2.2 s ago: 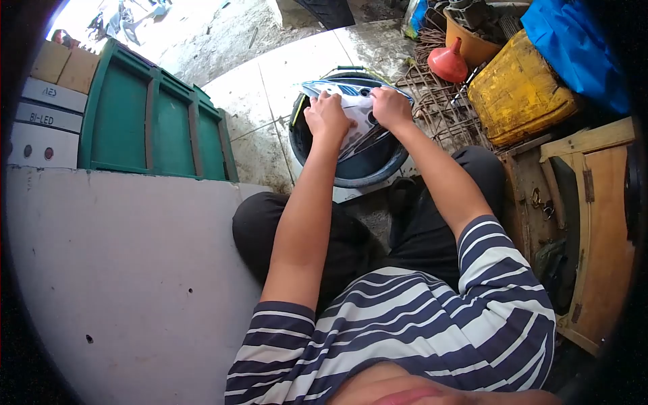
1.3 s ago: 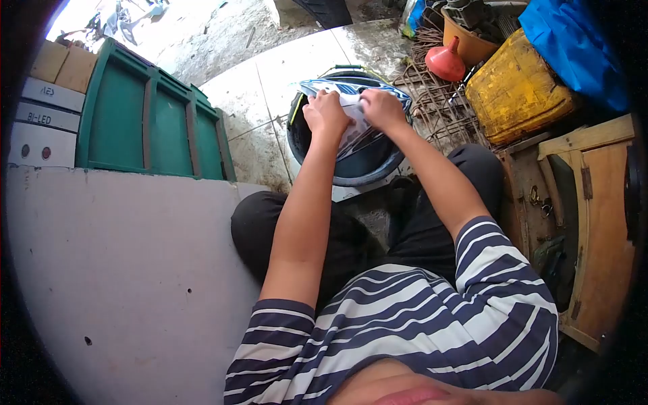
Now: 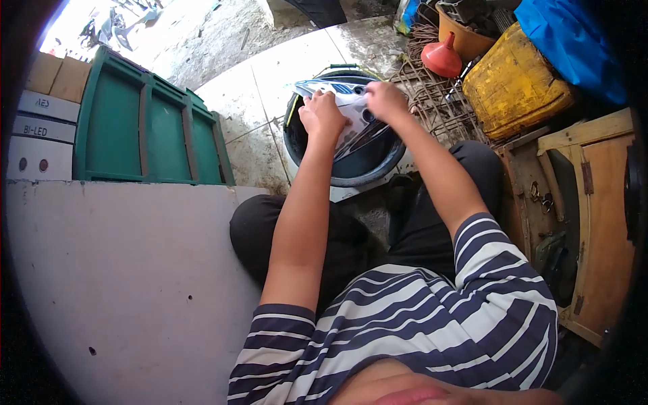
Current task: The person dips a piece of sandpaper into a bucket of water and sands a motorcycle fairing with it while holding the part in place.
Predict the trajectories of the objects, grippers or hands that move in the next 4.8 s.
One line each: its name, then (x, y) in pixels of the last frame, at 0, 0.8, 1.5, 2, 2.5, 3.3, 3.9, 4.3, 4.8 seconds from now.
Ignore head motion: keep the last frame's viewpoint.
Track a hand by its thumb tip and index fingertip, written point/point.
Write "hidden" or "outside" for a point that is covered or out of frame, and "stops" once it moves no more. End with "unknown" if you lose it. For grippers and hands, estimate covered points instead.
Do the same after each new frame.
small piece of sandpaper: (368, 93) (372, 92) (365, 97) (367, 93) (373, 91) (372, 93) (345, 122) (346, 106) (344, 102)
left hand: (347, 124)/(329, 100) (347, 123)/(329, 100) (348, 123)/(330, 99) (348, 123)/(330, 99) (349, 125)/(330, 96) (318, 131)/(306, 86) (319, 132)/(313, 92) stops
right hand: (368, 93)/(366, 93) (371, 92)/(372, 92) (365, 97)/(366, 96) (367, 93)/(365, 90) (370, 92)/(368, 89) (374, 92)/(372, 90) (352, 127)/(343, 120) (348, 108)/(344, 105) (347, 101)/(346, 103)

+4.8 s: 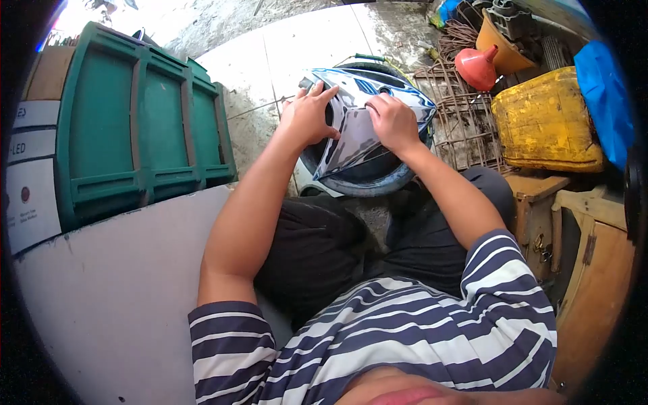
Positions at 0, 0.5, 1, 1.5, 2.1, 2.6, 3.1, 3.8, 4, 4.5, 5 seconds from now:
small piece of sandpaper: (369, 107) (367, 107) (364, 109) (366, 105) (368, 105) (361, 110) (357, 115) (352, 119) (363, 105) stops
right hand: (372, 107)/(370, 107) (368, 109)/(368, 108) (366, 110)/(368, 110) (366, 109)/(368, 108) (364, 109)/(366, 107) (363, 112)/(365, 111) (360, 117)/(361, 115) (360, 120)/(359, 119) (367, 109)/(366, 108) (367, 109)/(368, 109) (365, 112)/(365, 113)

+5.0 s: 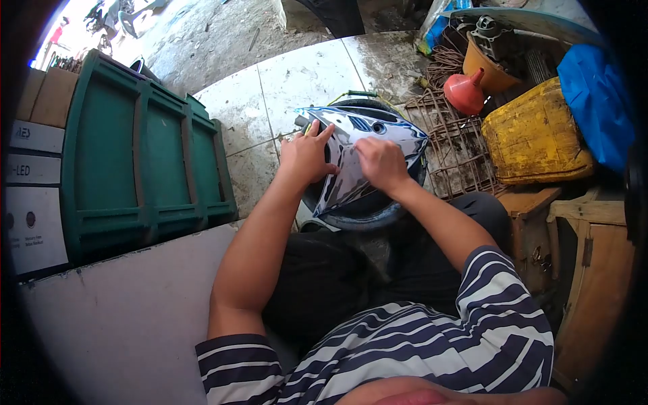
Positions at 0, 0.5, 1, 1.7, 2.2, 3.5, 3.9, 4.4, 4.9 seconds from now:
small piece of sandpaper: (357, 148) (352, 154) (347, 164) (360, 145) (357, 147) (350, 160) (358, 146) (351, 156) (350, 160)
right hand: (361, 150)/(360, 151) (356, 158)/(356, 158) (351, 166)/(352, 166) (363, 149)/(363, 147) (362, 150)/(361, 150) (356, 159)/(355, 160) (361, 148)/(362, 149) (356, 158)/(357, 160) (352, 161)/(354, 162)

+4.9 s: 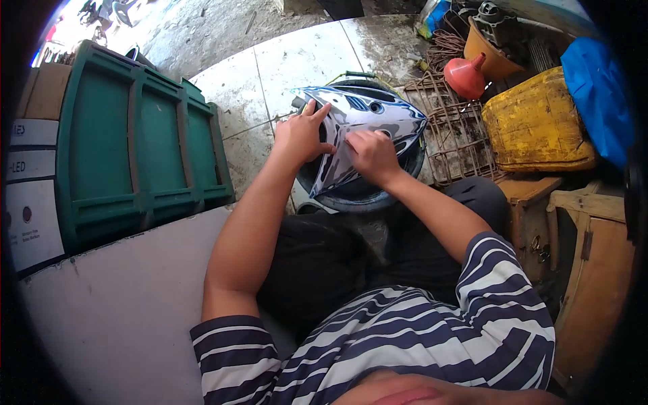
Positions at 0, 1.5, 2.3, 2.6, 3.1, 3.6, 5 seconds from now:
small piece of sandpaper: (347, 141) (356, 126) (354, 127) (348, 133) (352, 129) (357, 124) (357, 125)
right hand: (349, 141)/(351, 142) (357, 128)/(355, 127) (356, 130)/(356, 128) (353, 136)/(352, 135) (354, 131)/(353, 129) (360, 127)/(357, 124) (358, 132)/(356, 130)

